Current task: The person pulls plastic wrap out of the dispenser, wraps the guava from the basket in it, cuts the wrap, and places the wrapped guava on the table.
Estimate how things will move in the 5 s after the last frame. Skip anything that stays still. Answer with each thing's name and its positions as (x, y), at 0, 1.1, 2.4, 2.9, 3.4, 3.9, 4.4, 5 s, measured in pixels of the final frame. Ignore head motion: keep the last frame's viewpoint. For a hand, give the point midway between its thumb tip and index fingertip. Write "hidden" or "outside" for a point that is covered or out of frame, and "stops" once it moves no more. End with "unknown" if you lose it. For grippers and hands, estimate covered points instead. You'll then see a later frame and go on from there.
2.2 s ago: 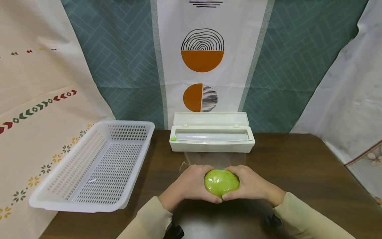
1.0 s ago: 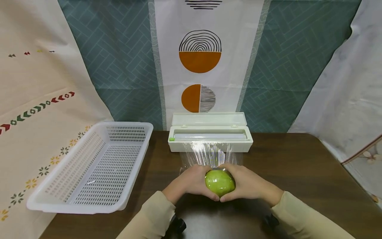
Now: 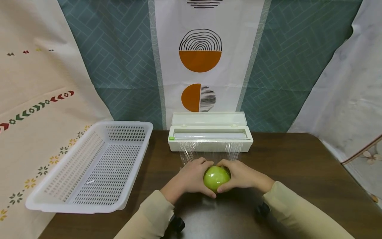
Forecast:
green guava: (217, 179) (215, 171) (215, 156) (216, 145) (216, 126) (217, 114) stops
clear plastic wrap sheet: (211, 153) (211, 150) (212, 142) (212, 141) (213, 140) (213, 132) stops
left hand: (213, 180) (211, 170) (211, 156) (210, 146) (208, 126) (209, 114) stops
right hand: (215, 180) (214, 173) (215, 157) (215, 145) (217, 125) (218, 112) (219, 110) (221, 111)

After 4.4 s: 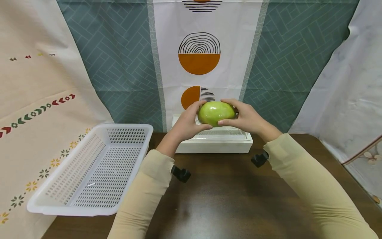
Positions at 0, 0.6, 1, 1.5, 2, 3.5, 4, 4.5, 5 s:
green guava: (217, 114) (218, 114) (219, 126) (219, 149) (218, 164) (215, 170) (214, 168) stops
clear plastic wrap sheet: (213, 133) (215, 134) (214, 138) (213, 143) (212, 147) stops
left hand: (208, 114) (208, 116) (210, 128) (210, 150) (210, 165) (210, 171) (210, 169) (209, 167) (209, 166)
right hand: (218, 111) (220, 112) (221, 124) (220, 148) (219, 164) (215, 170) (215, 168) (215, 166) (216, 164)

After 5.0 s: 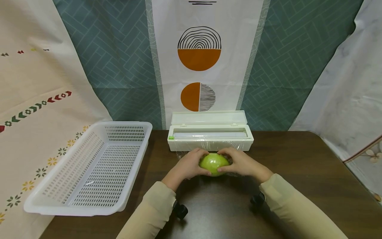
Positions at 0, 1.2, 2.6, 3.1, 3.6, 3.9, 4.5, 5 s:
clear plastic wrap sheet: (211, 147) (211, 146) (188, 163) stops
left hand: (209, 164) (208, 160) (182, 144) (169, 138) (164, 135) (164, 135) (166, 136) (167, 136)
right hand: (216, 163) (216, 159) (202, 148) (192, 147) (183, 146) (177, 145) (172, 140) (173, 138)

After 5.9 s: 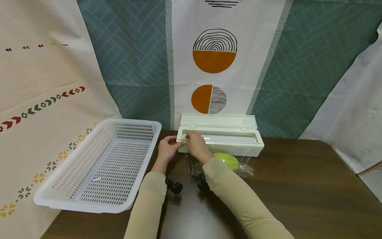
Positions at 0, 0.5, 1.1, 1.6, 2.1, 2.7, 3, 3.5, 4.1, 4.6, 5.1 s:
small green slide cutter: (184, 139) (190, 139) stops
right hand: (184, 139) (191, 140) stops

